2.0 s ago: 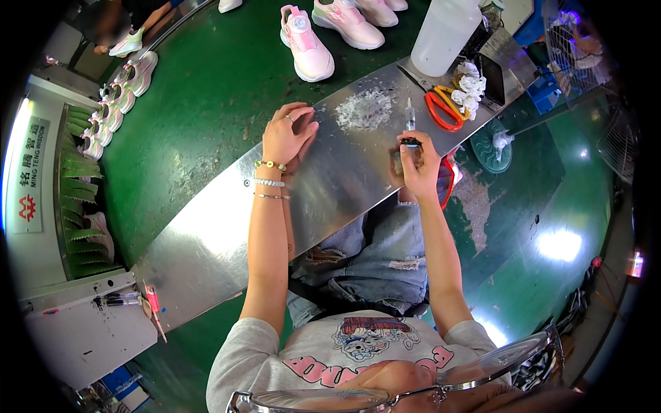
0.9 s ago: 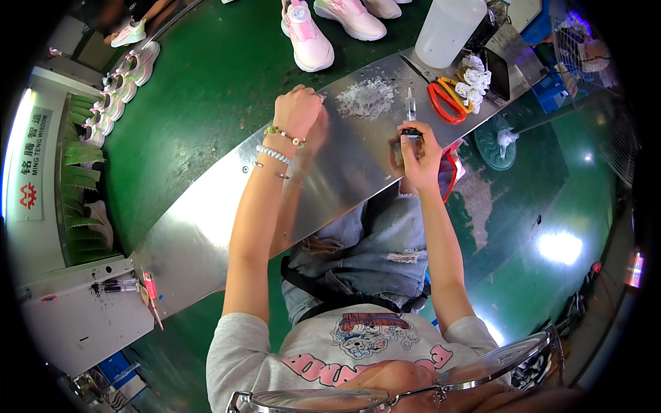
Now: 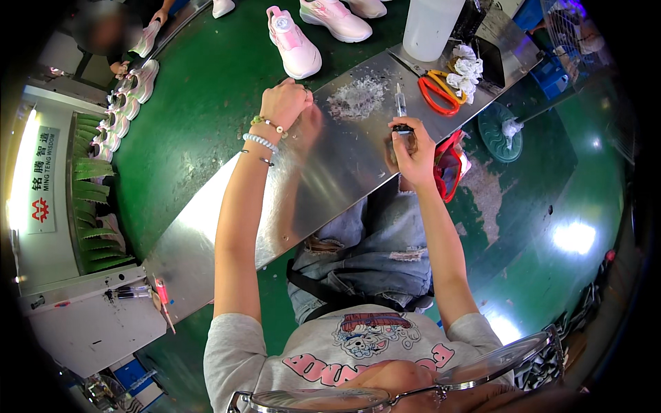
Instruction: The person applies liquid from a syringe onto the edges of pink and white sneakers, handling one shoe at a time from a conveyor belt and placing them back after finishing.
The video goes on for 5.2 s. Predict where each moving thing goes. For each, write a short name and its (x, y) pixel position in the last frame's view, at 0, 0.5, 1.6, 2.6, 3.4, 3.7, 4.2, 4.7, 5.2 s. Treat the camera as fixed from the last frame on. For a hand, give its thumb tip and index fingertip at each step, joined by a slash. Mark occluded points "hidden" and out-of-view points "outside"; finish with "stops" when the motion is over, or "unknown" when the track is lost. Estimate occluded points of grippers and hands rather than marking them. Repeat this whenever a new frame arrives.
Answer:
left hand: (308, 103)/(304, 105) (306, 116)/(304, 117) (315, 99)/(313, 98) (316, 96)/(312, 96) (314, 106)/(312, 106) (319, 102)/(315, 103) (321, 113)/(319, 114) (317, 94)/(317, 96) (317, 104)/(318, 103)

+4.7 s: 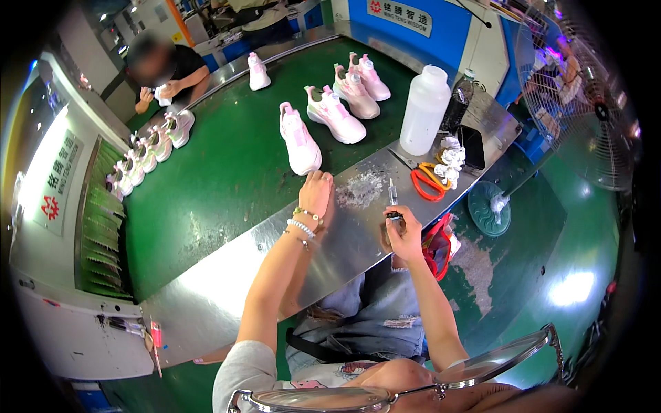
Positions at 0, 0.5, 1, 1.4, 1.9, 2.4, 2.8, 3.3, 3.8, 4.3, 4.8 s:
clear syringe with black flange: (393, 201) (397, 200) (395, 200) (394, 200) (395, 200) (395, 200) (388, 202) (386, 215) (377, 211) (363, 235) (335, 270)
pink and white sneaker: (299, 141) (299, 141) (299, 141) (299, 141) (299, 141) (299, 141) (299, 141) (295, 137) (273, 280) (255, 288) (258, 254)
left hand: (329, 182)/(329, 183) (328, 191)/(329, 189) (328, 183)/(327, 183) (327, 190)/(327, 189) (330, 184)/(329, 183) (334, 200)/(333, 199) (294, 220)/(293, 210) (293, 149)/(299, 155) (246, 290)/(251, 287) (227, 263)/(219, 246) (295, 264)/(286, 227)

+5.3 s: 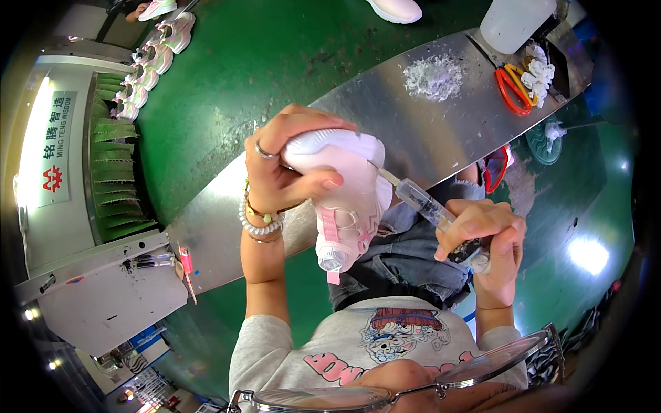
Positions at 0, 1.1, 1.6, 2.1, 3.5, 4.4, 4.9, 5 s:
clear syringe with black flange: (433, 211) (406, 218) (390, 202) (388, 213) (471, 236) (498, 218) (451, 108) (448, 116)
pink and white sneaker: (343, 196) (307, 173) (308, 189) (329, 213) (370, 189) (358, 151) (293, 218) (294, 215)
left hand: (346, 190)/(332, 122) (225, 123)/(243, 118) (244, 205)/(253, 208) (305, 263)/(307, 250) (429, 206)/(432, 162) (417, 170)/(422, 161) (246, 246)/(255, 242) (232, 225)/(241, 216)
right hand: (521, 238)/(444, 233) (447, 221)/(409, 224) (428, 196)/(390, 198) (430, 208)/(387, 216) (532, 273)/(482, 255) (529, 264)/(491, 230) (471, 102)/(448, 93) (466, 108)/(444, 101)

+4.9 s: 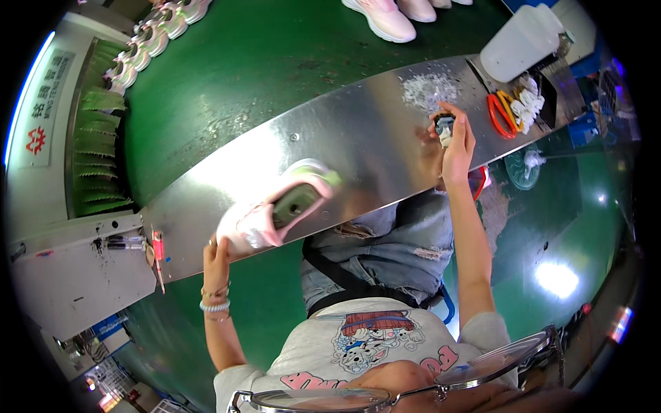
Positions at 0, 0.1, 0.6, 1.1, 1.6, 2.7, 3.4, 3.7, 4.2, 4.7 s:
clear syringe with black flange: (443, 121) (439, 129) (443, 134) (446, 125) (451, 129) (452, 129) (451, 127) (450, 130) (437, 134) (449, 141)
pink and white sneaker: (277, 210) (281, 206) (289, 211) (284, 199) (321, 195) (133, 134) stops
pink and white sneaker: (382, 18) (382, 18) (382, 18) (382, 18) (382, 18) (382, 18) (382, 18) (379, 5) (319, 104) (307, 213)
left hand: (224, 235)/(232, 232) (212, 211)/(222, 203) (212, 191)/(222, 174) (210, 175)/(225, 166) (284, 216)/(289, 215) (252, 52)/(257, 71) (350, 67)/(352, 47) (372, 18)/(384, 30) (275, 156)/(291, 153) (227, 195)/(226, 180)
right hand: (463, 118)/(442, 108) (457, 123)/(437, 114) (459, 130)/(442, 118) (461, 125)/(452, 110) (439, 136)/(478, 111) (422, 143)/(452, 115) (418, 148)/(442, 121) (417, 143)/(440, 122) (416, 147)/(434, 125) (447, 145)/(438, 138)

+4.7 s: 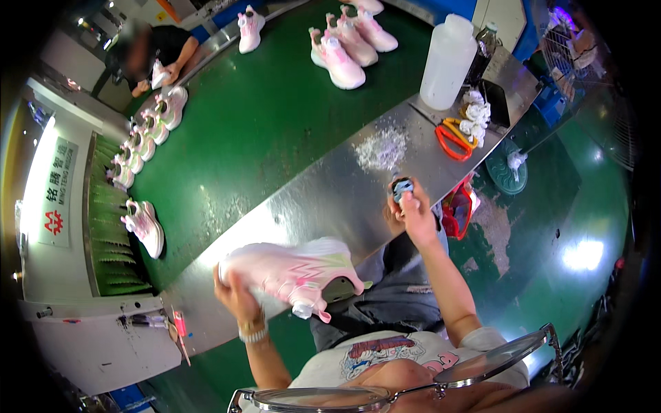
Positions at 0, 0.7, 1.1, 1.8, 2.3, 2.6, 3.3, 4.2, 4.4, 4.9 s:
clear syringe with black flange: (401, 188) (394, 250) (391, 248) (380, 274) (377, 259) (363, 248) (368, 270) (428, 281) (431, 273) (421, 272)
pink and white sneaker: (294, 274) (317, 236) (319, 209) (313, 220) (300, 235) (298, 252) (322, 267) (337, 245) (343, 242) (340, 218)
left hand: (235, 271)/(232, 261) (346, 242)/(336, 198) (326, 226)/(318, 190) (261, 195)/(264, 179) (236, 204)/(249, 208) (240, 271)/(250, 277) (319, 323)/(318, 303) (386, 278)/(392, 244) (393, 264)/(394, 224) (389, 229)/(394, 219)
right hand: (398, 192)/(392, 188) (450, 274)/(406, 278) (455, 262)/(398, 271) (413, 280)/(383, 288) (408, 262)/(378, 274) (391, 245)/(365, 259) (393, 268)/(372, 283) (468, 294)/(431, 306) (468, 294)/(435, 303) (448, 306)/(418, 291)

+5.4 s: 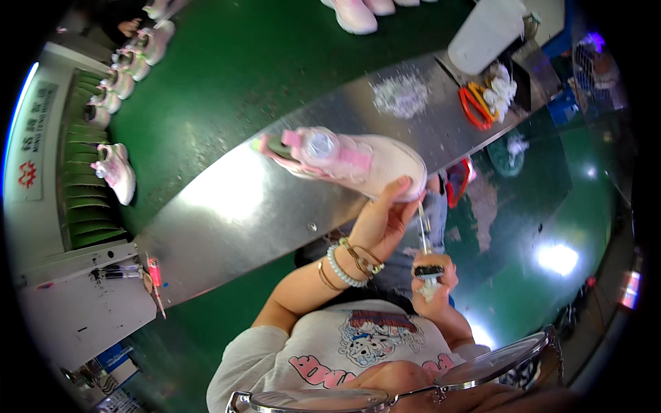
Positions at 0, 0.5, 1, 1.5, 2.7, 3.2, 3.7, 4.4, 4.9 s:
clear syringe with black flange: (426, 246) (451, 214) (435, 146) (426, 141) (442, 228) (440, 226) (394, 223) (388, 226) (379, 206)
pink and white sneaker: (346, 162) (131, 141) (132, 151) stops
pink and white sneaker: (352, 14) (352, 14) (352, 14) outside (371, 217) (369, 201) (380, 144) (318, 159) (305, 206)
left hand: (409, 181)/(412, 175) (158, 134)/(167, 131) (189, 96)/(198, 93) (355, 3)/(358, 17) (343, 192)/(342, 140) (369, 206)/(370, 139) (290, 132)/(297, 97) (224, 118)/(243, 119) (240, 243)/(250, 240)
right hand: (449, 288)/(422, 261) (482, 247)/(457, 221) (429, 152)/(424, 146) (415, 154)/(420, 143) (490, 268)/(450, 259) (528, 267)/(443, 258) (436, 233)/(391, 239) (412, 234)/(387, 241) (410, 203)/(377, 216)

